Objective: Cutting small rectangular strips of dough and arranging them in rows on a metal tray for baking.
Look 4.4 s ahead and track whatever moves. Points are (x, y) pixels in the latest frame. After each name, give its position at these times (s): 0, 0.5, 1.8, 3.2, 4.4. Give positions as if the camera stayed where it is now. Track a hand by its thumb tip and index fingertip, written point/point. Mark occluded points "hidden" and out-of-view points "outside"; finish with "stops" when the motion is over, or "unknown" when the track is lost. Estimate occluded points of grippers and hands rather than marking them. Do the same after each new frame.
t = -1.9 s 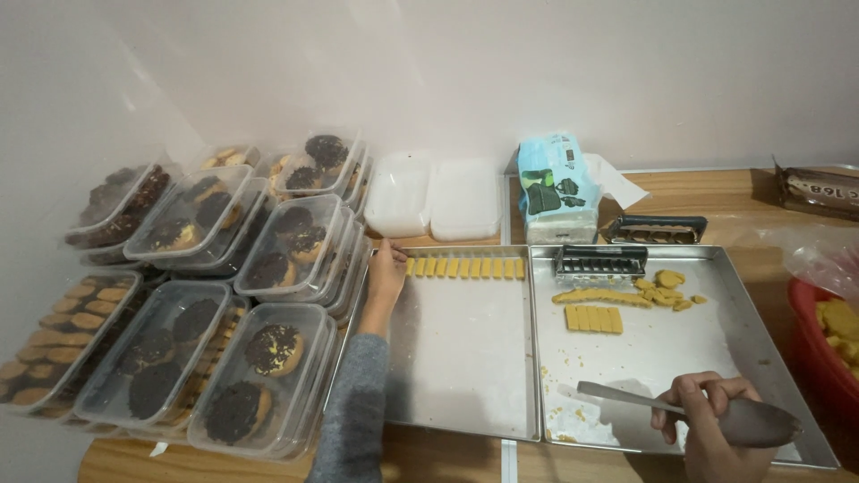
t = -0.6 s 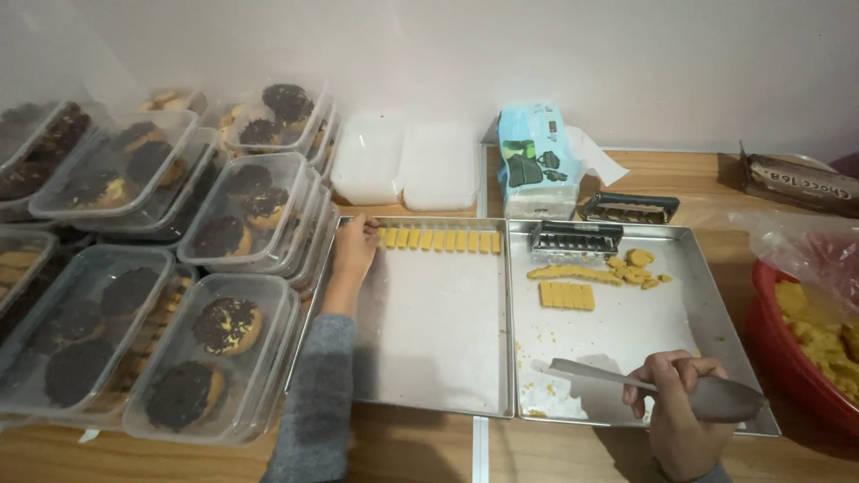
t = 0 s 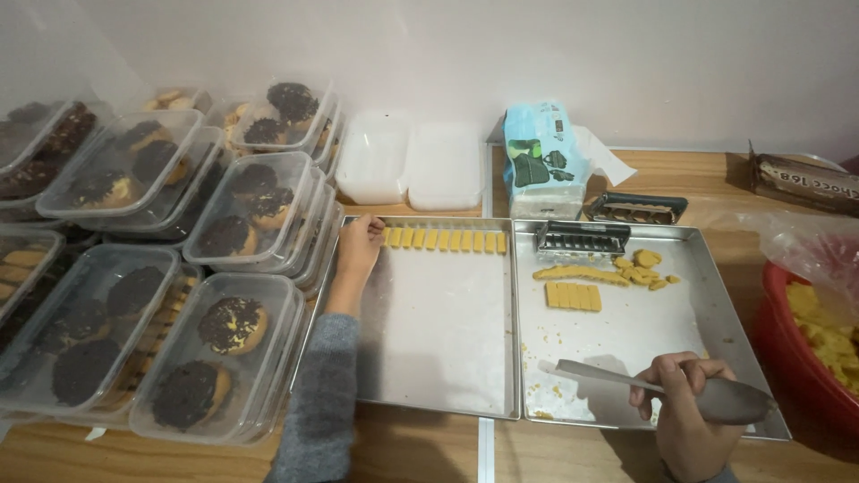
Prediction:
metal spoon: (675, 390) (679, 390) (708, 330) (651, 362) (620, 372)
left hand: (379, 236)/(383, 228) (375, 234)/(381, 227) (555, 384)/(571, 385) (573, 396)/(571, 401) (588, 415)/(575, 418)
right hand: (662, 356)/(682, 397) (668, 353)/(690, 398) (685, 331)/(712, 328) (647, 374)/(641, 355) (601, 413)/(611, 377)

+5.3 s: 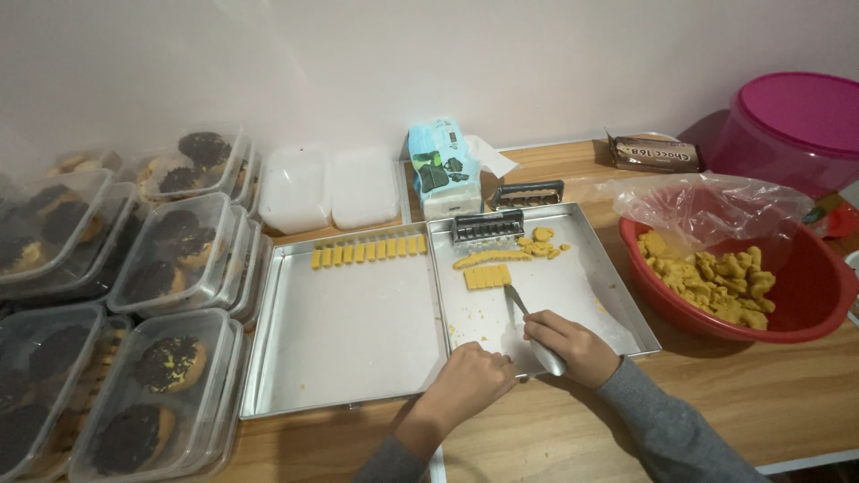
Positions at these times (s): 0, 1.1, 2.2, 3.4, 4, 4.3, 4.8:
metal spoon: (529, 326) (528, 324) (560, 309) (588, 290) (595, 288) (569, 303) (506, 339)
small yellow dough strip: (506, 275) (505, 275) (511, 273) hidden (519, 267) (483, 296) (465, 307)
left hand: (516, 372)/(498, 380) (501, 359)/(493, 381) (497, 352)/(496, 359) (503, 269)/(508, 268) (518, 272)/(511, 273) (492, 303)/(481, 296) (461, 303)/(463, 295)
right hand: (522, 369)/(524, 332) (528, 370)/(522, 332) (556, 315)/(549, 303) (584, 294)/(577, 283) (591, 292)/(582, 282) (569, 309)/(557, 303) (515, 361)/(501, 353)

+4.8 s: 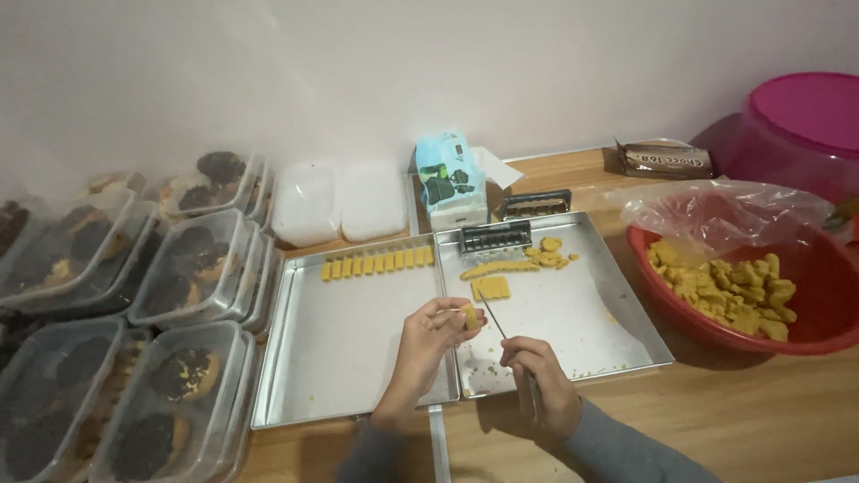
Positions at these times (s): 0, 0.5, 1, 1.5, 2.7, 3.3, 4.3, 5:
metal spoon: (511, 349) (505, 357) (502, 362) (499, 363) (523, 341) (525, 337) (511, 349) (498, 352)
left hand: (466, 313)/(469, 304) (465, 310)/(465, 303) (462, 308)/(467, 300) (458, 307)/(461, 298) (464, 311)/(454, 295) (466, 314)/(455, 296) (443, 302)/(452, 296) (447, 304)/(452, 303)
right hand: (521, 371)/(507, 362) (514, 380)/(501, 372) (513, 382)/(497, 377) (500, 395)/(496, 387) (533, 350)/(514, 348) (537, 347)/(520, 344) (519, 364)/(505, 363) (504, 369)/(493, 369)

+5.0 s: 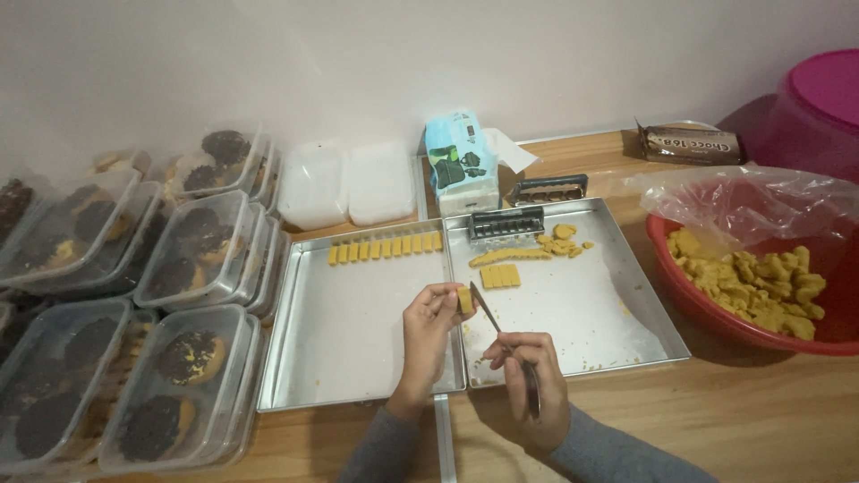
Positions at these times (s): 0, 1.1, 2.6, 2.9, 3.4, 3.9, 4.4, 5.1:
metal spoon: (507, 343) (518, 334) (535, 309) stops
small yellow dough strip: (466, 301) (451, 293) (504, 328) stops
left hand: (455, 293)/(461, 291) (455, 294)/(451, 280) (502, 337)/(486, 297) (507, 348)/(492, 299) (506, 353)/(493, 301) (501, 343)/(491, 300) (499, 344)/(490, 302) (497, 334)/(491, 301)
right hand: (513, 361)/(502, 361) (530, 348)/(515, 353) (513, 333)/(508, 316) (505, 343)/(505, 315) (504, 343)/(502, 327) (507, 344)/(507, 324) stops

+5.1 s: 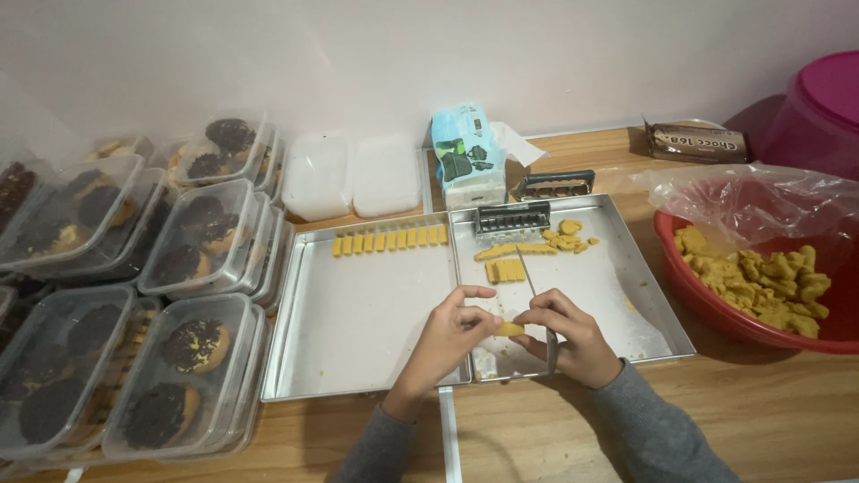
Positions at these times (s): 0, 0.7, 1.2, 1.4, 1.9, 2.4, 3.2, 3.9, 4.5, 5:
small yellow dough strip: (510, 329) (509, 334) (466, 313) (397, 283) (310, 244) (319, 243) stops
left hand: (503, 328)/(496, 294) (509, 335)/(503, 308) (469, 304)/(464, 293) (400, 280)/(395, 267) (315, 246)/(313, 238) (316, 240)/(323, 239) (311, 243)/(325, 243) (310, 253)/(327, 244) (310, 247)/(323, 241) (310, 246)/(324, 240)
right hand: (518, 335)/(513, 319) (519, 334)/(510, 317) (527, 329)/(523, 310) (529, 330)/(524, 311) (524, 336)/(515, 314) (529, 337)/(518, 316) (533, 332)/(522, 314) stops

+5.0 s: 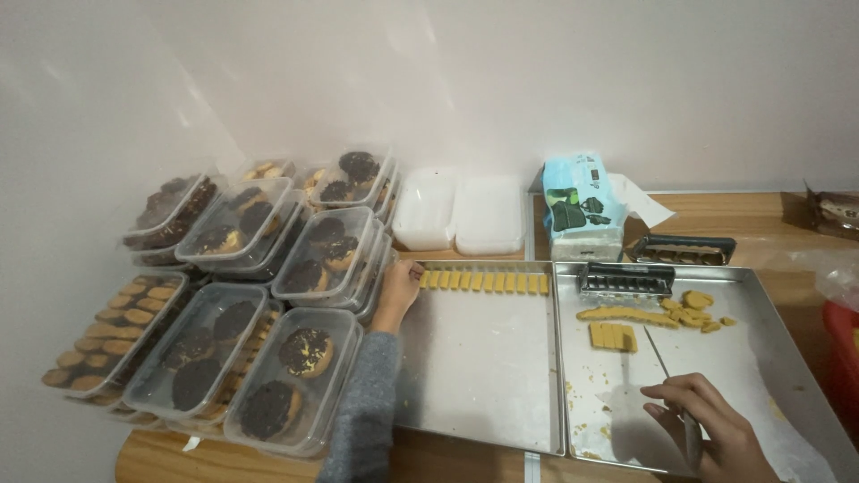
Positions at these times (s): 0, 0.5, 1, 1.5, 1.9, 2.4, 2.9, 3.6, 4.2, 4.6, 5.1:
metal spoon: (674, 393) (676, 391) (709, 375) (753, 362) (685, 403) (663, 411) (656, 408) (658, 408) (647, 396) (651, 387) (648, 379)
left hand: (409, 275)/(423, 272) (406, 272)/(416, 266) (406, 281)/(414, 281) (614, 436)/(605, 432) outside/(622, 460) (611, 450)/(615, 466) (617, 459)/(618, 462) stops
right hand: (652, 418)/(640, 394) (653, 416)/(644, 393) (705, 393)/(698, 375) (766, 372)/(770, 361) (651, 459)/(675, 403) (644, 464)/(654, 410) (634, 460)/(647, 409) (636, 459)/(649, 410) (646, 443)/(636, 391) (639, 449)/(639, 387) (642, 432)/(632, 369)

